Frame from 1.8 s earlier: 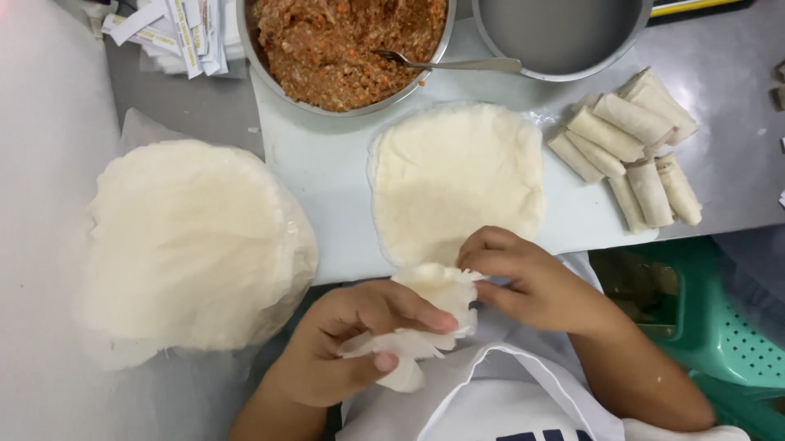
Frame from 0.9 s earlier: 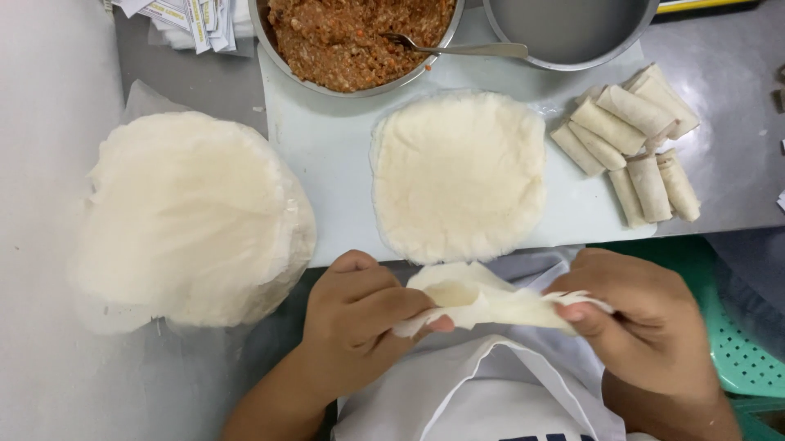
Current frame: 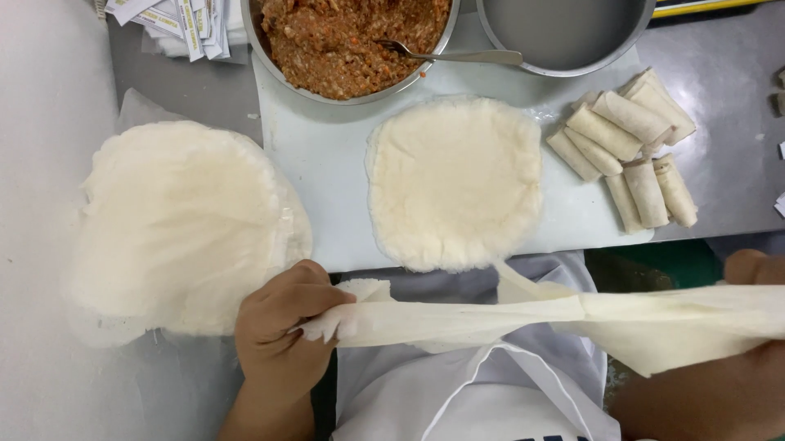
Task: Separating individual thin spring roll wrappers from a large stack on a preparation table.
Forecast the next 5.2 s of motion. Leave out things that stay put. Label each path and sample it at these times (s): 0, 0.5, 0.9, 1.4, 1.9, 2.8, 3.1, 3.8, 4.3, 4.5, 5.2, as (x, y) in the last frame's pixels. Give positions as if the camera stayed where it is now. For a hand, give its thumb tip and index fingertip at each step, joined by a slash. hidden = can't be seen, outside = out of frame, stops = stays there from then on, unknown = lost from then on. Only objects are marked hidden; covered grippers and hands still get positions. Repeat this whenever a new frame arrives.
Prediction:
thin spring roll wrapper: (668, 286) (710, 265) (459, 179) (456, 187) (465, 183) (478, 192) (482, 198) (477, 199) (485, 226) (490, 226) (487, 261)
thin spring roll wrapper: (435, 321) (342, 285) (186, 248) (191, 219) hidden hidden hidden hidden hidden hidden hidden
left hand: (326, 305)/(345, 311) (342, 287)/(315, 317) (37, 197)/(59, 213) (230, 269)/(214, 255) (479, 253)/(473, 231) (470, 247)/(479, 237) (455, 239)/(469, 226) (505, 264)/(479, 222) (455, 236)/(451, 242) (472, 253)/(460, 263) (504, 296)/(461, 241)

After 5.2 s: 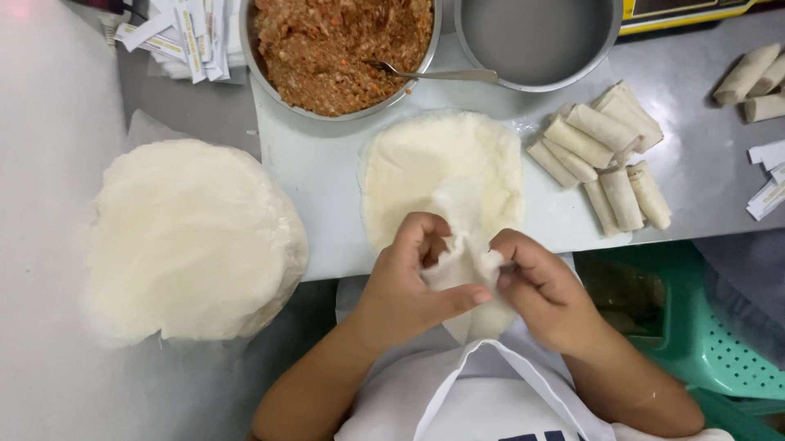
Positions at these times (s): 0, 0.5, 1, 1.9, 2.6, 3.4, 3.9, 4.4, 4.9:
thin spring roll wrapper: (469, 260) (478, 254) (482, 220) (496, 204) (483, 221) (480, 215) (478, 192) (491, 193) (485, 186)
left hand: (482, 291)/(444, 242) (433, 242)/(442, 242) (466, 230)/(447, 211) (492, 222)/(476, 233) (475, 198)/(460, 216) (486, 206)/(461, 226) (484, 208)/(470, 220) (474, 217)/(478, 217) (479, 232)/(469, 226)
right hand: (503, 284)/(491, 276) (518, 238)/(506, 229) (519, 203)/(508, 215) (513, 210)/(513, 208) (510, 205)/(508, 201) (489, 222)/(501, 229) (497, 212)/(489, 193) (497, 213)/(494, 207) (508, 217)/(523, 235)

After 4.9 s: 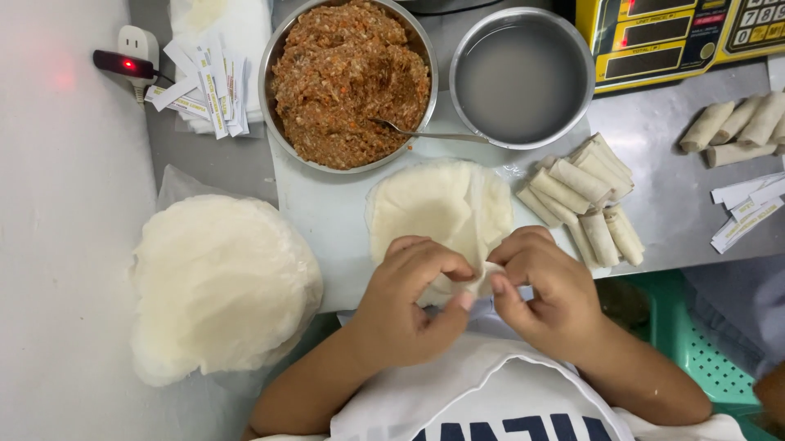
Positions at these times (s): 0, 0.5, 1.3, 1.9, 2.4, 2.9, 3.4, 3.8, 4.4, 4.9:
left hand: (471, 293)/(463, 285) (469, 282)/(461, 288) (489, 301)/(469, 292) (444, 275)/(455, 293) (462, 292)/(456, 301) (458, 285)/(458, 303) (449, 282)/(451, 299) (462, 289)/(455, 304) (460, 292)/(451, 307) (476, 293)/(482, 291)
right hand: (495, 278)/(508, 292) (487, 301)/(497, 259) (503, 308)/(497, 282) (511, 280)/(507, 276) (498, 296)/(490, 288) (495, 285)/(501, 290) (498, 280)/(491, 272) (493, 289)/(504, 285) (493, 288)/(511, 297) (499, 293)/(506, 306)

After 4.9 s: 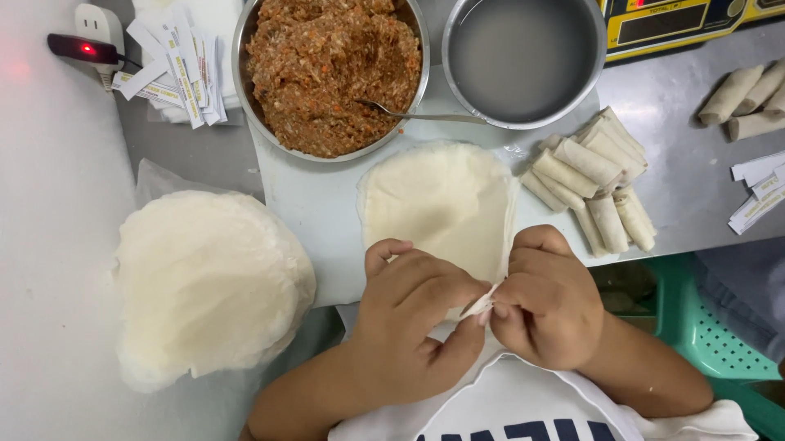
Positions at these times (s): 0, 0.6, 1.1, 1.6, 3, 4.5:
thin spring roll wrapper: (478, 245) (482, 244) (496, 245) (486, 244) (457, 249) (476, 251)
left hand: (472, 303)/(479, 300) (450, 290)/(460, 293) (460, 289)/(465, 289) (446, 288)/(453, 302) (434, 259)/(429, 274) (475, 301)/(468, 305)
right hand: (498, 298)/(506, 309) (486, 293)/(494, 280) (489, 292)/(517, 296) (504, 298)/(512, 301) (532, 202)/(498, 170) (506, 329)/(506, 289)

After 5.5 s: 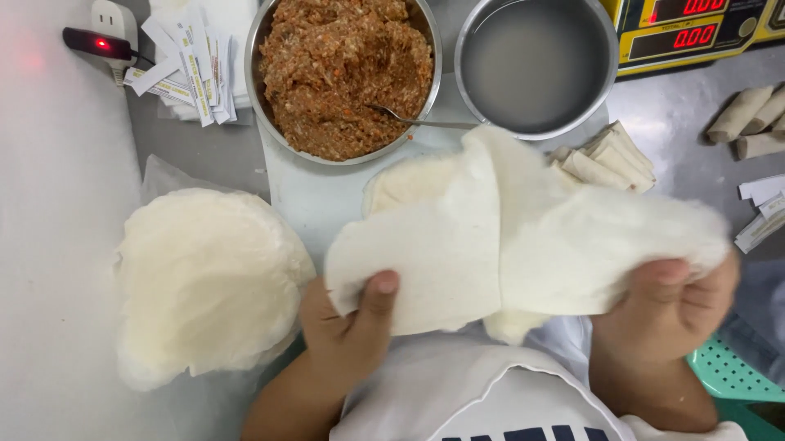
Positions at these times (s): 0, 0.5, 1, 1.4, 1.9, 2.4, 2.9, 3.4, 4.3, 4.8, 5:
thin spring roll wrapper: (589, 239) (535, 224) (468, 219) (433, 232) (462, 245) (473, 250) (528, 221) (624, 195) (501, 208) (506, 214) (535, 212)
thin spring roll wrapper: (417, 260) (294, 269) (214, 292) (202, 291) hidden hidden hidden hidden hidden hidden hidden
thin spring roll wrapper: hidden hidden hidden hidden hidden hidden (388, 257) (248, 239) (96, 320) (113, 312) (189, 293)
left hand: (384, 280)/(394, 268) (285, 284)/(286, 313) (127, 282)/(120, 290) (423, 271)/(410, 250) (449, 254)/(433, 253) (435, 266)/(418, 272) (317, 279)/(318, 220) (174, 305)/(180, 239) (55, 363)/(74, 313) (101, 354)/(85, 356) (111, 344)/(125, 331)
right hand: (672, 266)/(689, 223) (585, 247)/(571, 249) (500, 210)/(508, 236) (457, 254)/(462, 256) (501, 264)/(499, 271) (504, 239)/(508, 211) (597, 205)/(585, 191) (683, 193)/(679, 180) (526, 200)/(512, 167) (540, 201)/(532, 171) (556, 204)/(547, 174)

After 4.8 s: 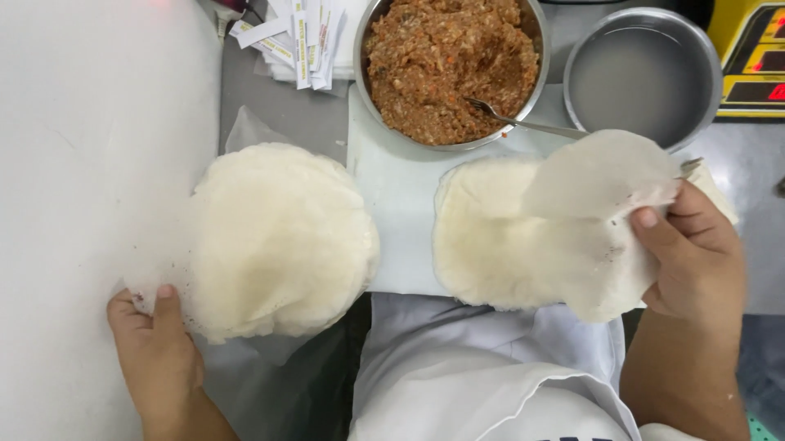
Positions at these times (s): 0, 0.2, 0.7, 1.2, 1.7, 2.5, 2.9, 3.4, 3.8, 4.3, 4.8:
thin spring roll wrapper: (599, 220) (628, 224) (217, 250) (271, 237) hidden hidden hidden hidden hidden hidden hidden
thin spring roll wrapper: (178, 251) (249, 248) hidden hidden hidden hidden hidden hidden hidden hidden hidden
loose pile of round wrappers: (282, 241) (282, 241) (282, 241) (282, 241) (280, 246) (450, 267) (455, 267) (432, 279) (427, 282) (423, 280) (419, 280)
compact stack of spring roll wrappers: (508, 233) (508, 233) (508, 233) (508, 233) (508, 233) (508, 233) (508, 233) (508, 233) (521, 227) (571, 228) (595, 231)
left hand: (163, 289)/(141, 290) (173, 281)/(180, 274) (183, 299)/(219, 273) (188, 306)/(220, 259) (242, 311)/(247, 266) (416, 279)/(417, 247) (418, 272)/(424, 246) (398, 298)/(399, 265) (393, 294)/(404, 266) (391, 293)/(401, 266) (398, 339)/(388, 291)
right hand: (643, 211)/(634, 183) (655, 217)/(646, 189) (254, 220)/(244, 216) (305, 176)/(299, 166) (313, 174)/(324, 171) (519, 251)/(518, 246) (564, 270)/(571, 245) (592, 231)/(615, 221) (577, 229)/(593, 228) (633, 238)/(650, 227) (647, 268)/(671, 245)

